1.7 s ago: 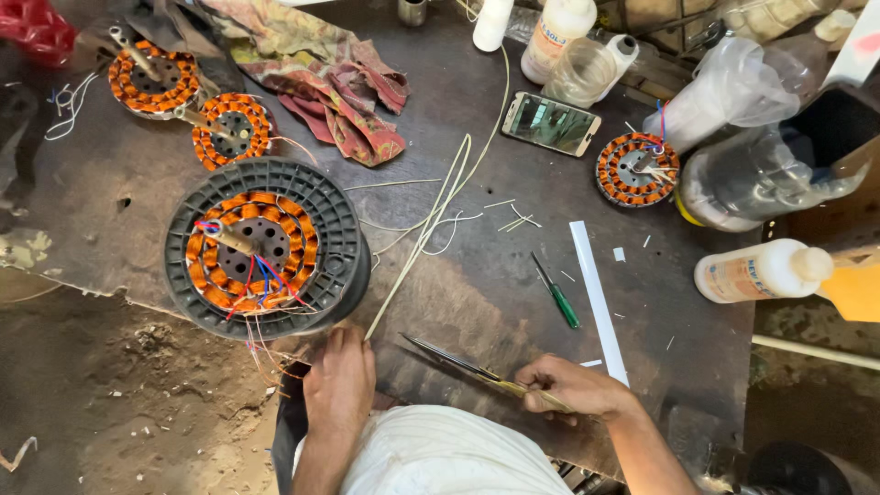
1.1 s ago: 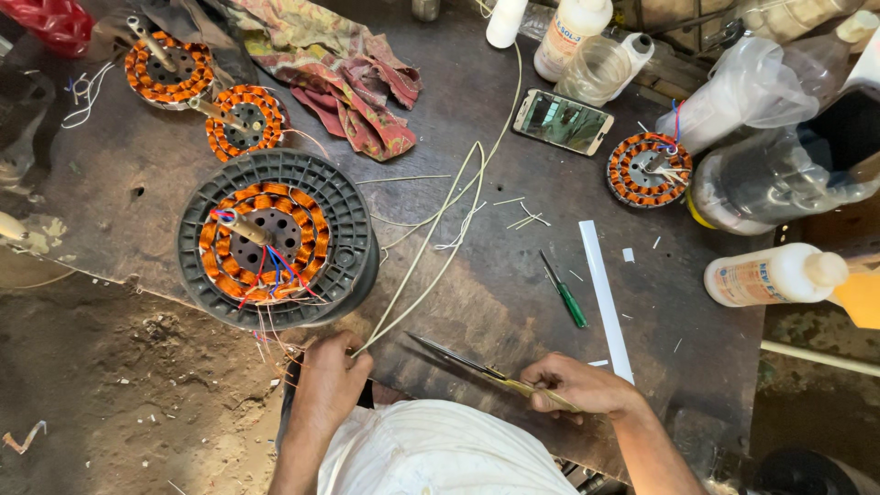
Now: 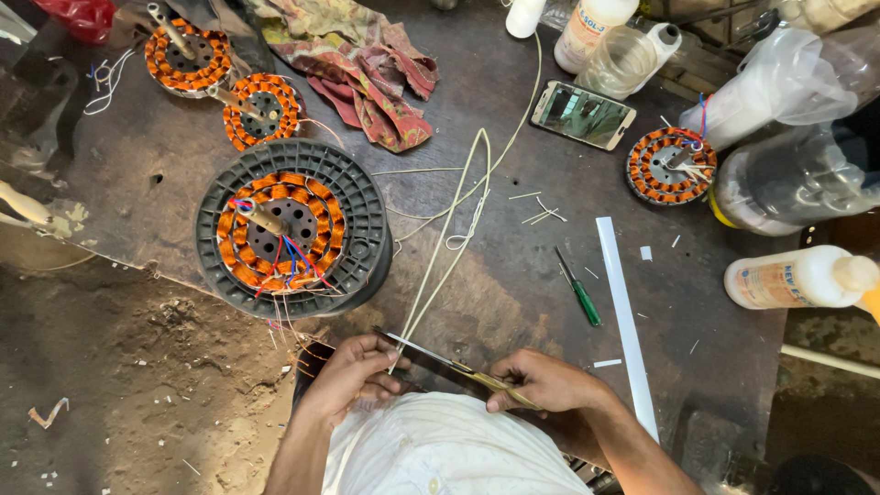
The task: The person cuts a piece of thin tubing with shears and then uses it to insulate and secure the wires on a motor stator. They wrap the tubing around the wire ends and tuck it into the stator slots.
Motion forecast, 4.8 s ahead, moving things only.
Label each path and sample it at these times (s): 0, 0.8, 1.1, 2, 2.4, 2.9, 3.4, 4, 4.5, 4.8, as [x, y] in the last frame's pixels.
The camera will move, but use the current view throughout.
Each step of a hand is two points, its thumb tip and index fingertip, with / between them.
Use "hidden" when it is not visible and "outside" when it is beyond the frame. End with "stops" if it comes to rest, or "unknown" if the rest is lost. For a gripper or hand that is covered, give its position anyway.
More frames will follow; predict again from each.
brass-handled shears: [470, 373] [457, 374] [445, 373] [526, 371] [504, 370] [475, 360] [465, 358] [461, 372] [450, 373] [452, 372]
long cream tubing: [451, 227] [445, 236] [448, 237] [439, 225] [440, 230] [423, 248] [407, 246] [414, 247] [429, 250] [429, 247]
left hand: [393, 355]/[397, 356] [390, 363]/[395, 361] [390, 364]/[396, 360] [361, 344]/[357, 340] [389, 331]/[382, 325] [394, 351]/[399, 354] [392, 356]/[397, 357] [391, 374]/[392, 369] [392, 380]/[399, 363] [392, 378]/[399, 362]
right hand: [487, 407]/[505, 407] [494, 396]/[497, 407] [485, 389]/[488, 405] [584, 397]/[562, 396] [533, 379]/[539, 390] [499, 391]/[520, 396] [487, 390]/[504, 395] [508, 390]/[505, 405] [493, 386]/[498, 401] [482, 395]/[500, 398]

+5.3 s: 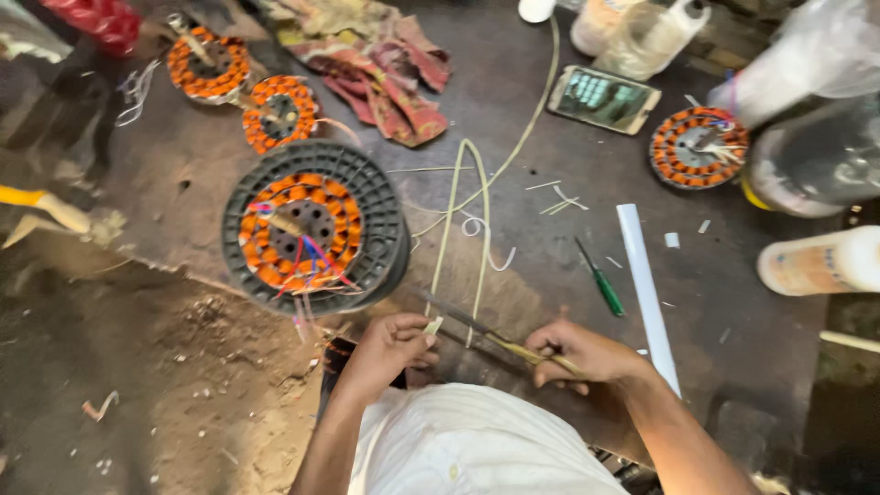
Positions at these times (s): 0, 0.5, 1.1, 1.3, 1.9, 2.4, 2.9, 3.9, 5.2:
brass-handled shears: [500, 341] [618, 294] [604, 290] [601, 295] [574, 308] [554, 315] stops
short cream tubing piece: [433, 326] [540, 271] [526, 276] [525, 275] [519, 280] [512, 286] [516, 280] [512, 286] [506, 281]
short cream tubing piece: [436, 326] [542, 269] [526, 280] hidden hidden hidden hidden hidden hidden
left hand: [429, 337]/[433, 321] [519, 281]/[527, 273] [511, 271]/[520, 256] [512, 266]/[516, 252] [494, 280]/[504, 268] [503, 278]/[493, 266] [502, 271]/[490, 274] [503, 281]/[488, 281] [500, 307]/[495, 280]
right hand: [530, 380]/[541, 374] [627, 351]/[639, 354] [612, 341]/[624, 349] [606, 342]/[615, 349] [577, 380]/[604, 329] [562, 393]/[594, 342] [552, 387]/[592, 344] [531, 380]/[576, 341] [532, 382]/[584, 349]

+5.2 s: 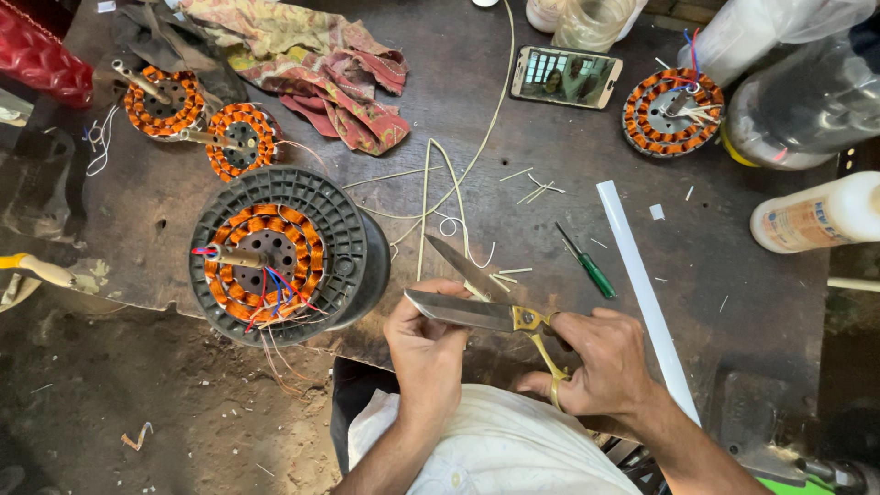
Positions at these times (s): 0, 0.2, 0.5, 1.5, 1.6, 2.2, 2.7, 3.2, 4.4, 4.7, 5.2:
brass-handled shears: [524, 319] [527, 317] [527, 317] [523, 315] [523, 316] [525, 314] [512, 311] [567, 286] [555, 270] stops
left hand: [473, 319]/[461, 293] [475, 320]/[463, 292] [475, 325]/[463, 293] [481, 320]/[468, 293] [479, 319]/[468, 293] [481, 315]/[475, 299] [459, 308]/[447, 276] [465, 292]/[461, 279] [500, 262]/[524, 239] [502, 257]/[510, 240] [251, 325]/[263, 305]
right hand: [514, 394]/[566, 351] [518, 387]/[571, 352] [523, 373]/[570, 352] [512, 393]/[563, 341] [513, 393]/[564, 343] [516, 369]/[558, 340] [516, 383]/[555, 346] [554, 330]/[588, 319] [546, 260]/[545, 247] [511, 298]/[516, 280] [525, 290]/[531, 282]

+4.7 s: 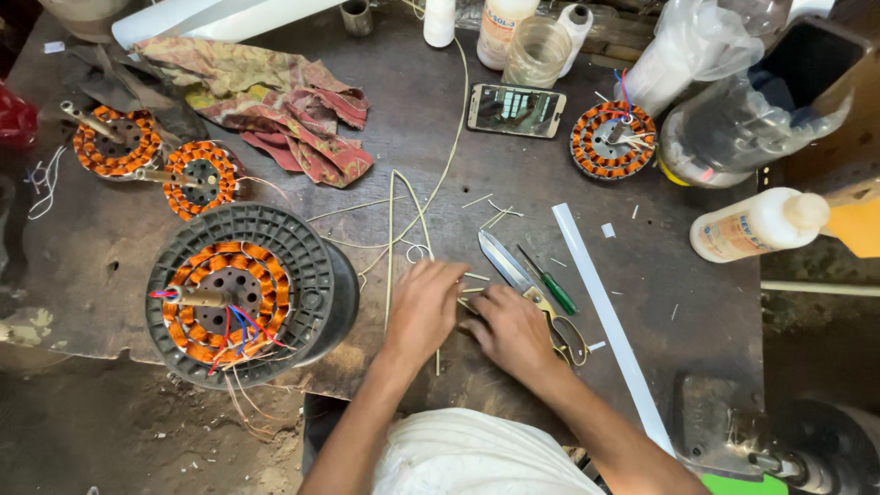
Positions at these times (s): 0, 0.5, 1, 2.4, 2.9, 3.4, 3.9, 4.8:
black plastic spool: [247, 296] [232, 302] [265, 314] [325, 365] stops
copper-wound motor stator: [225, 302] [210, 309] [234, 333] [233, 459] [245, 462] [241, 463] [244, 462] [209, 491]
short cream tubing piece: hidden hidden hidden hidden [360, 320] [375, 306] [361, 342] [344, 400]
left hand: [458, 284]/[465, 267] [203, 371]/[216, 349] [168, 329]/[205, 303] [347, 367]/[340, 357] [343, 364]/[336, 346] [345, 363]/[336, 354] [352, 365]/[325, 350] [314, 415]/[315, 369]
right hand: [470, 323]/[474, 306] [483, 315]/[489, 307] [483, 320]/[462, 313] [381, 311]/[382, 308] [353, 343]/[344, 328] [385, 310]/[378, 271] [374, 342]/[363, 324] [429, 362]/[402, 358]

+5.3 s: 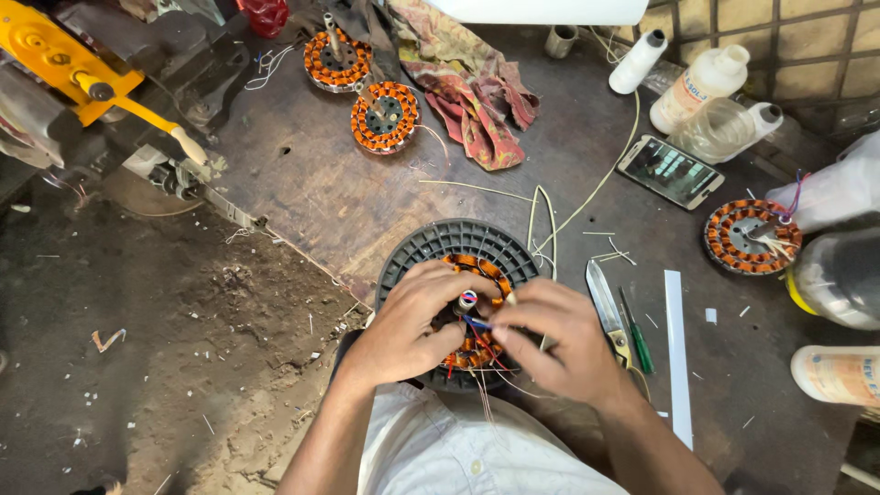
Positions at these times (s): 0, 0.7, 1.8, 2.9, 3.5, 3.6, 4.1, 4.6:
short cream tubing piece: [512, 297] [533, 269] [516, 285] [483, 315] [488, 312] [484, 313] [486, 324] [471, 333]
left hand: [453, 331]/[488, 293] [496, 303]/[491, 285] [494, 307]/[486, 299] [485, 330]/[477, 294] [478, 324]/[479, 292] [476, 320]/[480, 292] [441, 326]/[471, 284] [457, 330]/[486, 296]
right hand: [498, 330]/[497, 319] [508, 290]/[511, 277] [514, 291]/[512, 275] [497, 316]/[494, 307] [493, 319]/[487, 304] [493, 318]/[487, 303] [524, 356]/[503, 332] [493, 364]/[486, 353]

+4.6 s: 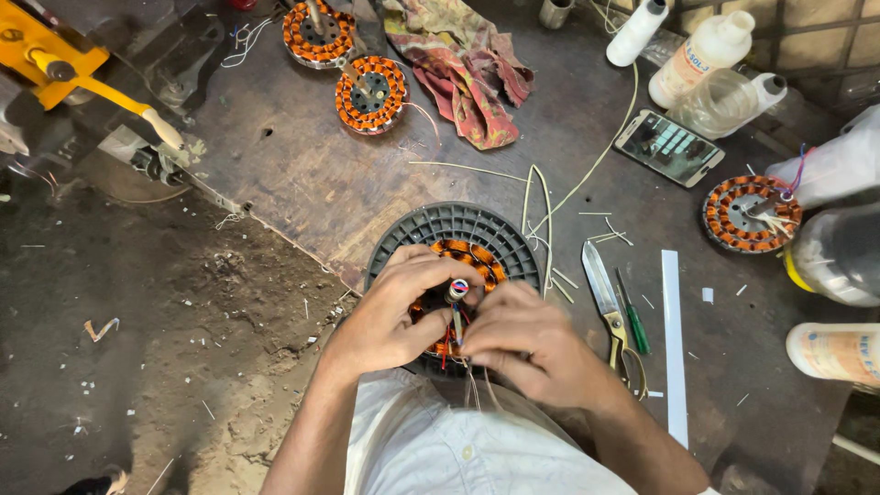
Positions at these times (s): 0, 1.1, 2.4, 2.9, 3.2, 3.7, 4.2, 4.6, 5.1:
short cream tubing piece: [565, 279] [557, 268] hidden [546, 252] [542, 248] [531, 257] [521, 265] [505, 283] [481, 296]
left hand: [444, 323]/[474, 287] [492, 280]/[492, 270] [496, 292]/[497, 286] [496, 284]/[499, 268] [495, 287]/[496, 270] [499, 285]/[490, 276] [494, 286]/[487, 280] [472, 311]/[472, 279] [470, 309]/[473, 279]
right hand: [482, 356]/[475, 345] [554, 290]/[561, 282] [611, 241]/[606, 240] [509, 273]/[517, 257] [503, 270]/[511, 258] [514, 274]/[509, 269] [518, 271]/[522, 242] [496, 289]/[494, 277] [493, 296]/[492, 286]

